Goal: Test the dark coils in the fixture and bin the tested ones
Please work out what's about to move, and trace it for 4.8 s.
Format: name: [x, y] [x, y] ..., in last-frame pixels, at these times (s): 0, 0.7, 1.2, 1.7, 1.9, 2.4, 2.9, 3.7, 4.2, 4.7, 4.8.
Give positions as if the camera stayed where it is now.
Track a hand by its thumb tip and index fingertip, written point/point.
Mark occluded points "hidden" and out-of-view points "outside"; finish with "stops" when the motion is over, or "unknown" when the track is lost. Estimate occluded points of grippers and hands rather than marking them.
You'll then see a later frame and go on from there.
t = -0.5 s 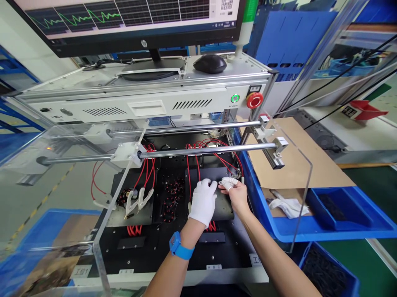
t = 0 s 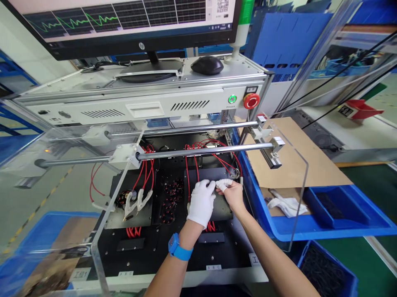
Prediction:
white test clip on red lead: [241, 181] [241, 181] [241, 181] [241, 181] [241, 181] [233, 170] [232, 179] [229, 206] [219, 220] [193, 227] [193, 227]
white test clip on red lead: hidden hidden hidden hidden hidden hidden hidden [234, 194] [230, 194] [229, 198] [226, 199]
left hand: [212, 194]/[215, 183] [212, 194]/[216, 185] [211, 195]/[204, 170] [210, 191]/[200, 172] [207, 191]/[199, 173] [202, 189]/[204, 184] [205, 188]/[208, 184] [207, 204]/[211, 203] [213, 203]/[217, 199] stops
right hand: [216, 182]/[216, 183] [223, 187]/[217, 182] [211, 183]/[208, 185] [209, 188]/[210, 190] [208, 186]/[208, 187] [228, 168]/[229, 159] [230, 169]/[228, 169] [226, 196]/[234, 186] [216, 182]/[221, 182] [226, 183]/[229, 183] [227, 184]/[231, 184]

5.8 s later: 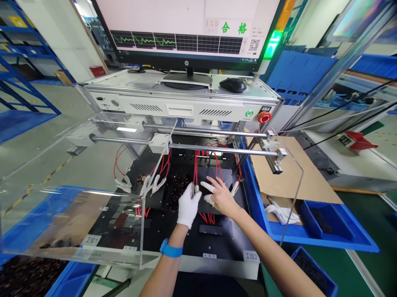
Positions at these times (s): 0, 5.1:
white test clip on red lead: [210, 200] [208, 191]
right hand: [212, 199]/[210, 204] [310, 277]/[311, 271]

